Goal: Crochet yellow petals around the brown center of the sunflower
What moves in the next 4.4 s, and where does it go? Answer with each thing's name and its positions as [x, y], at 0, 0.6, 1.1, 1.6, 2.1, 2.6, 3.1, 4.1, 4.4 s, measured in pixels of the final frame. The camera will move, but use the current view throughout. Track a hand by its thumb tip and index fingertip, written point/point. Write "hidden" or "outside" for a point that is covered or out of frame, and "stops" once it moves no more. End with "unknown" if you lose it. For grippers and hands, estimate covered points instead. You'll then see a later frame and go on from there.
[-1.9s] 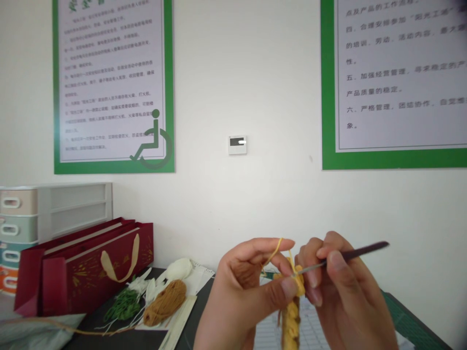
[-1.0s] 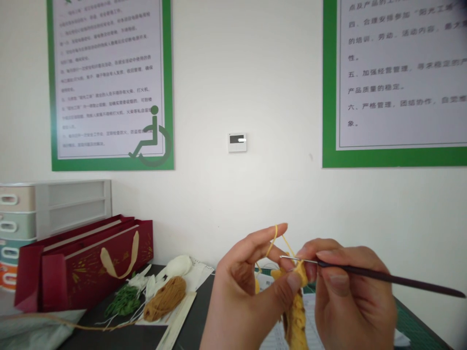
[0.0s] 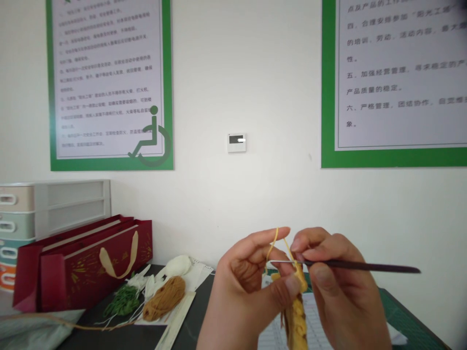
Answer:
crochet hook with dark red handle: [346, 265] [362, 250] [383, 280] [382, 267] [383, 265] [384, 284] [382, 300] [377, 272] [361, 257]
crocheted yellow and brown sunflower: [296, 311] [292, 312] [292, 310] [292, 311] [292, 311] [293, 308] [296, 307] [288, 303] [275, 309]
left hand: [311, 280]/[288, 232] [310, 276]/[290, 237] [310, 273]/[287, 235] [310, 274]/[286, 236] [308, 277]/[286, 238] [306, 270]/[284, 234] [300, 269]/[278, 233] [295, 262]/[273, 229] [292, 274]/[278, 243]
right hand: [317, 262]/[313, 263] [352, 255]/[337, 258] [345, 272]/[346, 272] [353, 267]/[344, 264] [355, 268]/[345, 264] [349, 273]/[348, 271] [342, 285]/[348, 281] [334, 264]/[325, 260] [343, 255]/[330, 261]

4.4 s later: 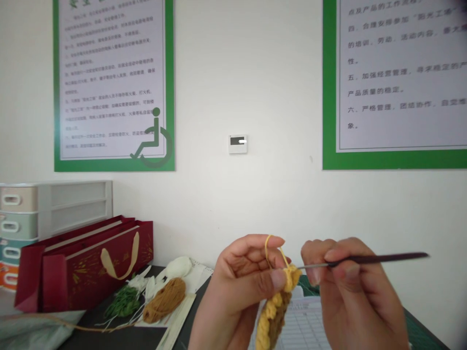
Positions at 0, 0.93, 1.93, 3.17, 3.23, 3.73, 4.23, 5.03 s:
crochet hook with dark red handle: [361, 260] [329, 246] [329, 256] [394, 272] [399, 276] [404, 288] [346, 253] [321, 260]
crocheted yellow and brown sunflower: [274, 311] [296, 306] [290, 301] [306, 304] [307, 306] [307, 316] [304, 309] [283, 295]
left hand: [292, 276]/[278, 245] [299, 265]/[277, 228] [290, 262]/[273, 231] [305, 271]/[305, 259] [307, 271]/[303, 257] [310, 277]/[294, 255] [306, 265]/[293, 247] [291, 266]/[271, 221]
right hand: [343, 257]/[330, 263] [321, 242]/[310, 259] [308, 239]/[312, 278] [340, 245]/[344, 284] [342, 246]/[346, 287] [342, 250]/[344, 289] [327, 239]/[325, 267] [289, 252]/[296, 259]

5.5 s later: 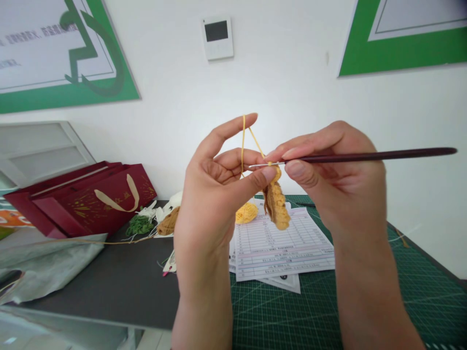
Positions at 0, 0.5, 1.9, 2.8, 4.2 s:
crochet hook with dark red handle: [354, 157] [364, 146] [347, 128] [352, 122] hidden
crocheted yellow and brown sunflower: [276, 201] [279, 211] [277, 202] [264, 210] [285, 217]
left hand: [289, 172]/[259, 118] [297, 179]/[270, 120] [300, 157]/[259, 123] [287, 167]/[262, 130] [306, 168]/[264, 128]
right hand: [282, 159]/[292, 161] [288, 154]/[301, 153] [317, 132]/[307, 141] [328, 128]/[319, 142] unknown

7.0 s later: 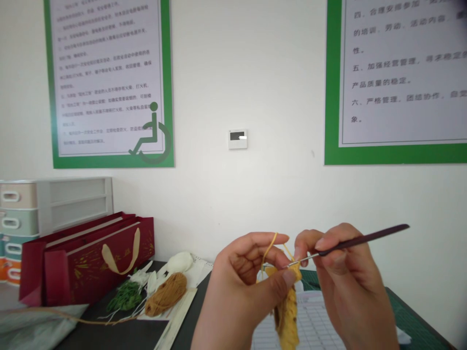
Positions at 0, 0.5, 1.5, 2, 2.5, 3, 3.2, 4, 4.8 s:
crochet hook with dark red handle: [347, 244] [376, 267] [382, 287] [373, 267] [371, 276] [378, 263] [369, 249] [361, 245] [340, 321]
crocheted yellow and brown sunflower: [286, 309] [284, 310] [284, 298] [278, 286] [274, 281] [289, 278] [283, 287] [280, 305] [285, 309]
left hand: [306, 271]/[288, 241] [303, 274]/[285, 240] [292, 261]/[278, 236] [287, 258]/[277, 232] [284, 254]/[278, 231] [297, 260]/[283, 225] [303, 264]/[282, 230] [302, 269]/[281, 236] [290, 270]/[278, 232]
right hand: [333, 249]/[322, 251] [336, 266]/[328, 265] [317, 264]/[310, 267] [308, 257]/[308, 258] [305, 258]/[302, 261] [314, 251]/[312, 252] [320, 249]/[321, 249] [325, 256]/[321, 255] [308, 299]/[301, 297]

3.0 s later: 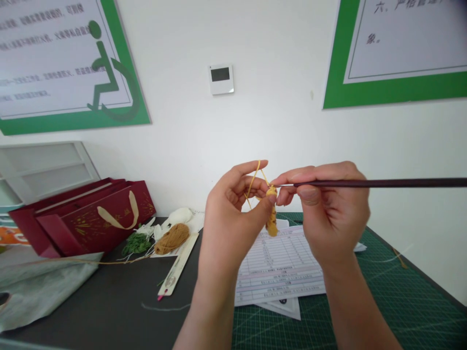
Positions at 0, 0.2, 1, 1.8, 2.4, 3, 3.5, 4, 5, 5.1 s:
crochet hook with dark red handle: [372, 184] [365, 170] [356, 167] [319, 241] hidden hidden [308, 227] [308, 227] [319, 176] [323, 175]
crocheted yellow and brown sunflower: [271, 214] [265, 221] [260, 236] [265, 238] [270, 240] [271, 245] [264, 234] [260, 217] [244, 233] [244, 233]
left hand: [281, 197]/[268, 166] [287, 199]/[267, 170] [285, 202]/[265, 175] [273, 205]/[260, 170] [264, 203]/[255, 170] [274, 206]/[264, 167] [274, 202]/[253, 163] [263, 193]/[254, 164] [278, 212]/[260, 193] [279, 213]/[259, 195]
right hand: [300, 183]/[298, 184] [307, 180]/[307, 180] [311, 187]/[307, 186] [289, 227]/[280, 225] unknown

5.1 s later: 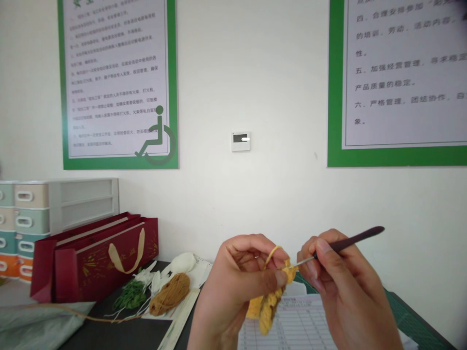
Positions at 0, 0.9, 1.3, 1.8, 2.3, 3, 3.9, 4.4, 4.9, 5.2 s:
crochet hook with dark red handle: [337, 246] [361, 267] [377, 280] [329, 250] [332, 244] [345, 248] [361, 234] [348, 227] [340, 228] [341, 228]
crocheted yellow and brown sunflower: [271, 299] [296, 307] [300, 318] [299, 321] [300, 301] [299, 286] [328, 261] [319, 256] [314, 268] [318, 271]
ball of yellow yarn: [254, 307] [254, 307] [254, 307] [254, 307] [254, 307] [254, 307] [238, 321] [221, 318] [207, 298] [207, 298]
left hand: [302, 283]/[283, 261] [311, 269]/[290, 230] [311, 296]/[298, 245] [318, 301]/[303, 266] [309, 264]/[290, 234] [301, 252]/[289, 222] [247, 207]/[241, 197] [238, 175]/[241, 167] [228, 213]/[232, 246] [252, 222]/[247, 247]

